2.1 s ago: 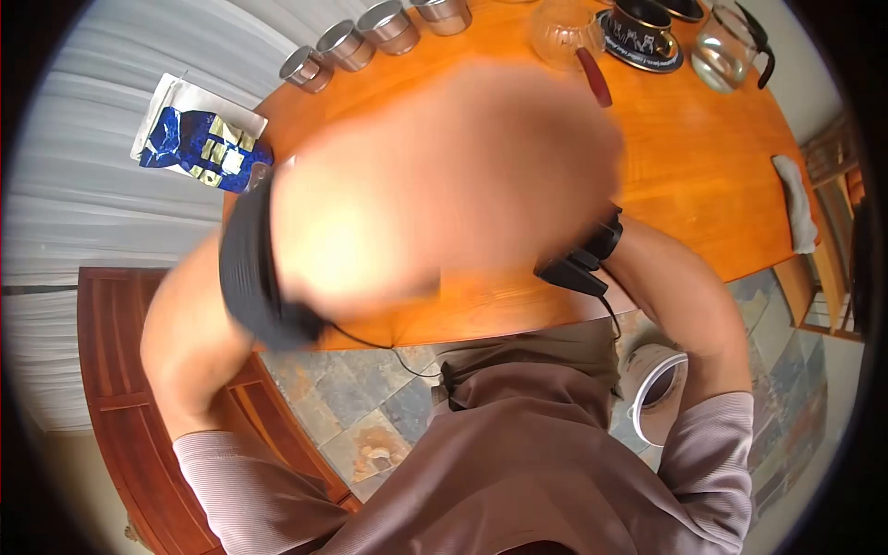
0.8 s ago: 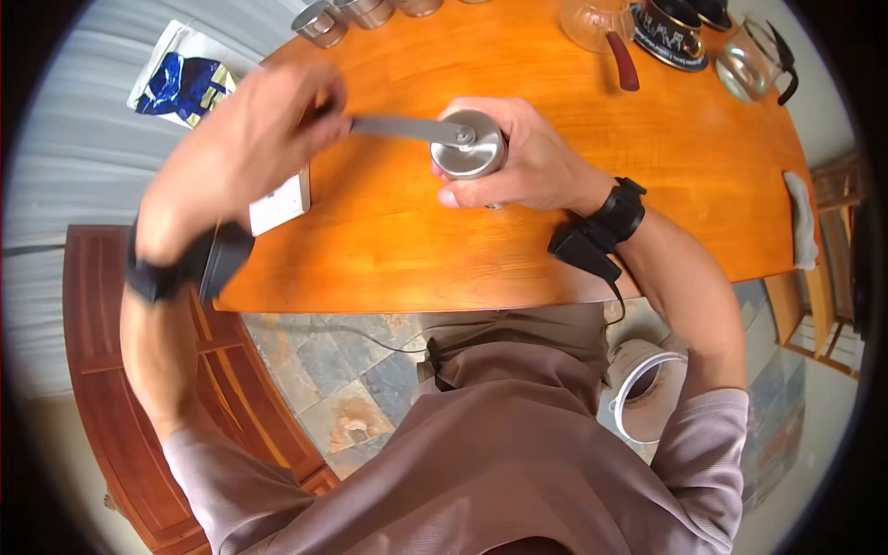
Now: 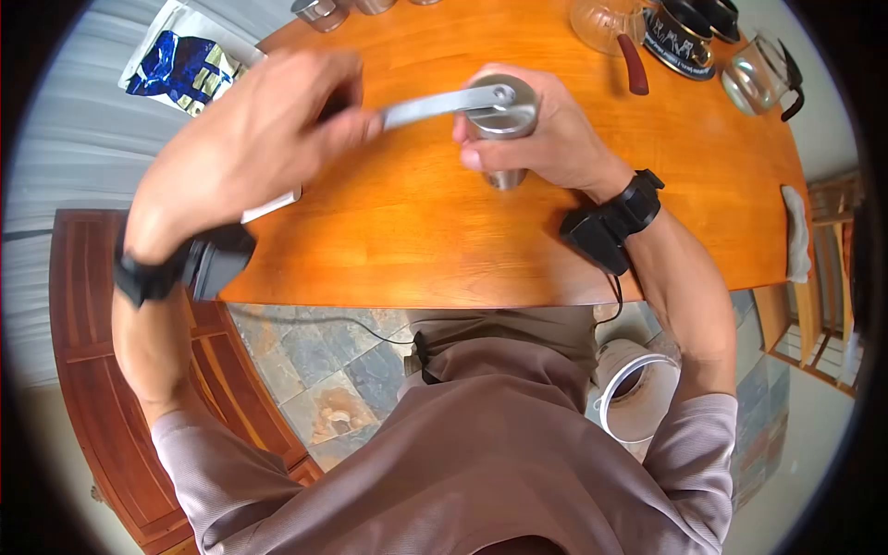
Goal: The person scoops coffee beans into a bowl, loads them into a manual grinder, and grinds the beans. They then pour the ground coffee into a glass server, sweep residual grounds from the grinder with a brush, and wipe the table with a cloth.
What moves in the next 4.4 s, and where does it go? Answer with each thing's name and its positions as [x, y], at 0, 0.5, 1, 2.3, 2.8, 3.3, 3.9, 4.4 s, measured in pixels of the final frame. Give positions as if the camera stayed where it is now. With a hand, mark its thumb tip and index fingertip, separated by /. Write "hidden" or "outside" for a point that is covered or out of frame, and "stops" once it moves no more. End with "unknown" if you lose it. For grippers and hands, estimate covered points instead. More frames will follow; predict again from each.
stainless steel manual coffee grinder: [502, 121] [495, 141] [492, 148] [556, 100] [536, 152] [512, 208] [505, 227] [499, 243]
left hand: [366, 117]/[336, 106] [618, 278]/[646, 246] [377, 60]/[361, 62] [438, 220]/[432, 158] [615, 204]/[652, 134] [608, 78]/[594, 39] [655, 161]/[647, 114] [533, 64]/[522, 33]
right hand: [470, 165]/[466, 129] [480, 204]/[472, 168] [474, 210]/[472, 174] [514, 140]/[520, 114] [499, 176]/[495, 141] [503, 227]/[500, 192] [509, 226]/[500, 183] [496, 290]/[475, 252]

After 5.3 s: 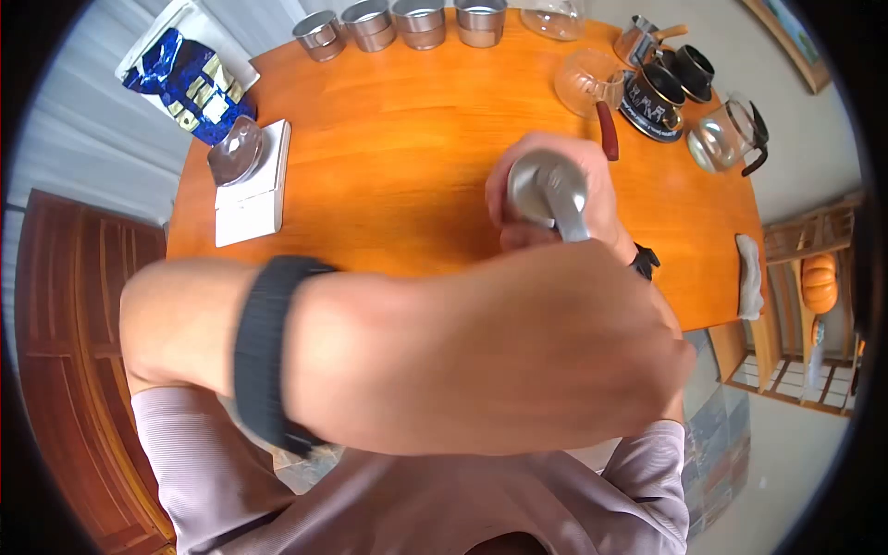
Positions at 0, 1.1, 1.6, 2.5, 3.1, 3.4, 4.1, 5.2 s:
stainless steel manual coffee grinder: [545, 189] [496, 183] [490, 180] [489, 175] [484, 177] [484, 170] [492, 184] [507, 181]
left hand: [580, 357]/[590, 350] [396, 178]/[472, 162] [379, 145]/[335, 157] [491, 332]/[458, 303] [412, 237]/[401, 198] [531, 210]/[498, 143] [509, 223]/[506, 196] [522, 206]/[487, 170]
right hand: [499, 250]/[492, 199] [496, 150]/[465, 170] [494, 154]/[468, 171] [448, 216]/[461, 184] [451, 206]/[454, 159] [471, 84]/[453, 66] [440, 70]/[466, 62] [569, 213]/[512, 125]

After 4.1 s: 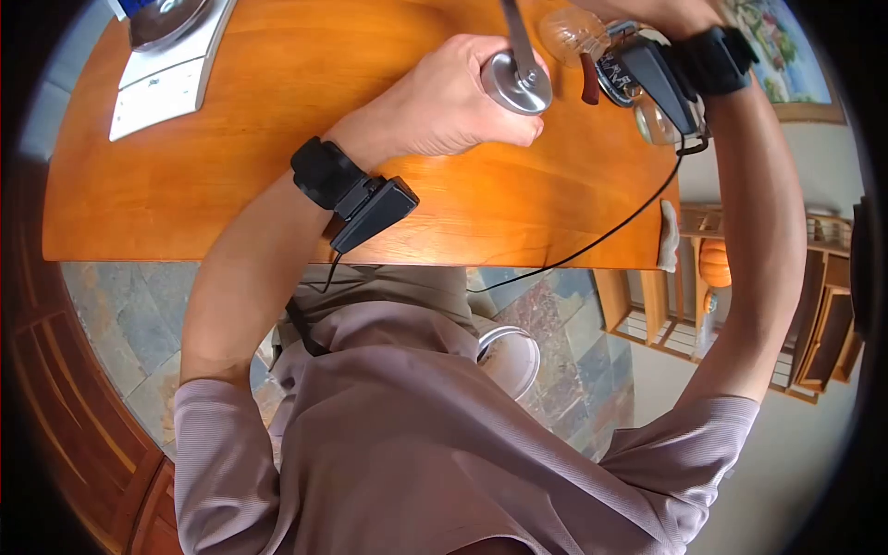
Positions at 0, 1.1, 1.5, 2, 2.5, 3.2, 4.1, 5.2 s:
stainless steel manual coffee grinder: [516, 83] [527, 86] [545, 91] [547, 92] [538, 75] hidden [511, 22] [504, 28]
left hand: [531, 125]/[533, 99] [534, 114]/[509, 70] [543, 122]/[511, 64] [538, 121]/[509, 64] [526, 109]/[493, 55] [503, 69]/[478, 48] [494, 67]/[474, 51] [476, 77]/[458, 52]
right hand: outside [614, 130]/[602, 38] [598, 142]/[590, 57] [411, 264]/[388, 186] [464, 244]/[440, 214] [412, 194]/[392, 147] [398, 156]/[351, 139] [366, 154]/[273, 138]

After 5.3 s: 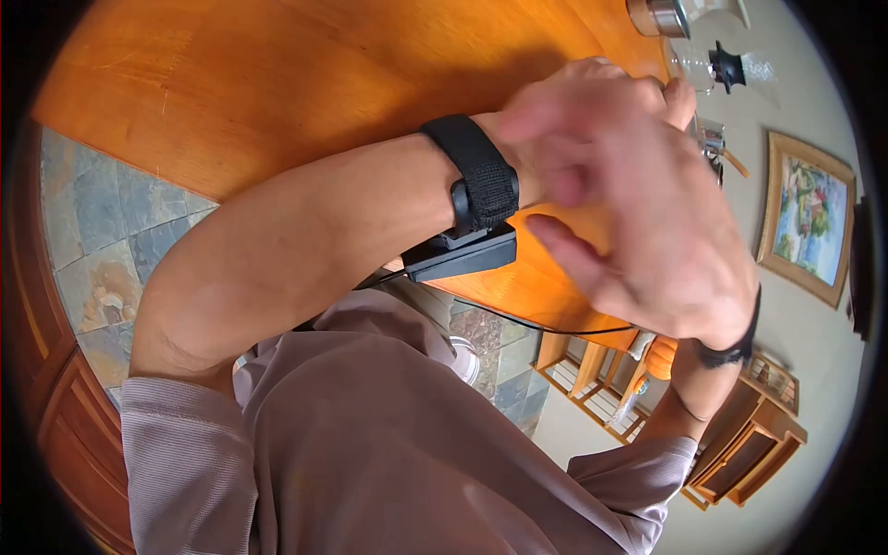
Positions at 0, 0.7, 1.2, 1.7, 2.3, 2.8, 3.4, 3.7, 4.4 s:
stainless steel manual coffee grinder: [688, 147] [676, 145] [685, 133] [678, 143] [661, 135] [655, 132] [696, 184] [689, 168] [671, 138]
left hand: [644, 167]/[641, 140] [664, 169]/[657, 97] [642, 192]/[642, 124] [654, 188]/[639, 120] [674, 170]/[671, 123] [649, 168]/[675, 126] [660, 188]/[666, 145] unknown
right hand: [574, 221]/[550, 126] [564, 260]/[520, 143] [522, 154]/[489, 103] [551, 199]/[536, 126] outside [697, 232]/[725, 196] [654, 306]/[677, 275] unknown

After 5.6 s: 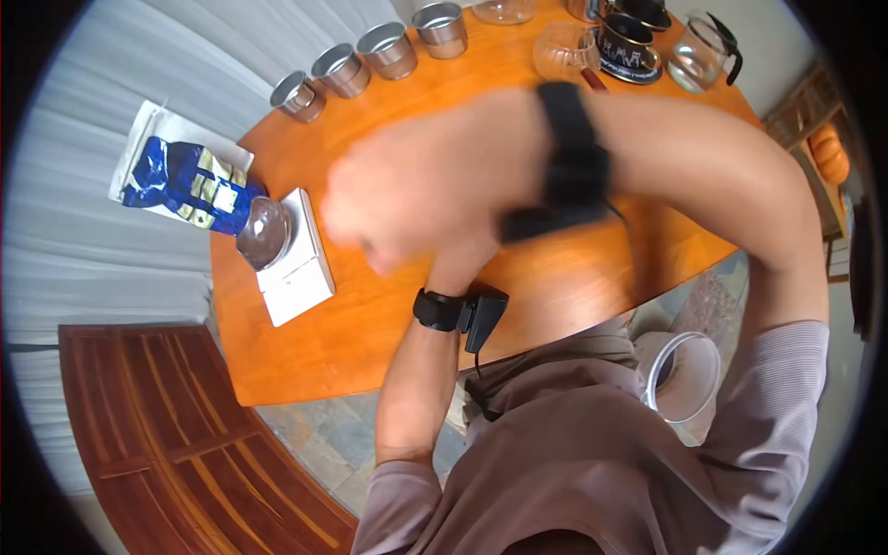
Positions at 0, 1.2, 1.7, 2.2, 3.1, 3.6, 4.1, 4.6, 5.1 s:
left hand: [521, 194]/[498, 157] [519, 181]/[506, 168] [466, 260]/[421, 215] [721, 388]/[738, 368] [719, 483]/[735, 476] [715, 474]/[725, 468] [610, 535]/[618, 518] [566, 427]/[562, 412] [415, 224]/[444, 210]
right hand: [455, 260]/[433, 229] [508, 121]/[515, 161] [519, 125]/[519, 153] [510, 112]/[509, 137] [478, 130]/[480, 139] [480, 132]/[481, 145] [503, 152]/[504, 158] [510, 145]/[509, 151] [513, 146]/[513, 155]

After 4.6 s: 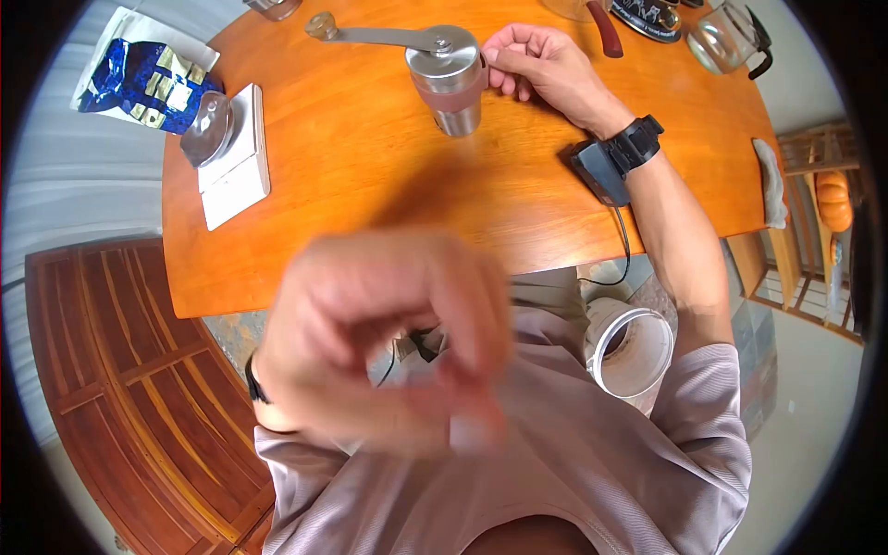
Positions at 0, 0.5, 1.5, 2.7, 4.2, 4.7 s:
stainless steel manual coffee grinder: [450, 79] [450, 79] [450, 79] [453, 97] stops
left hand: [471, 400]/[469, 376] [344, 111]/[384, 99] [379, 128]/[392, 103] [490, 95]/[501, 92] [481, 91]/[485, 103] [485, 90]/[486, 103]
right hand: [486, 54]/[484, 61] [489, 55]/[487, 66] [488, 60]/[484, 68] [320, 25]/[330, 40] unknown

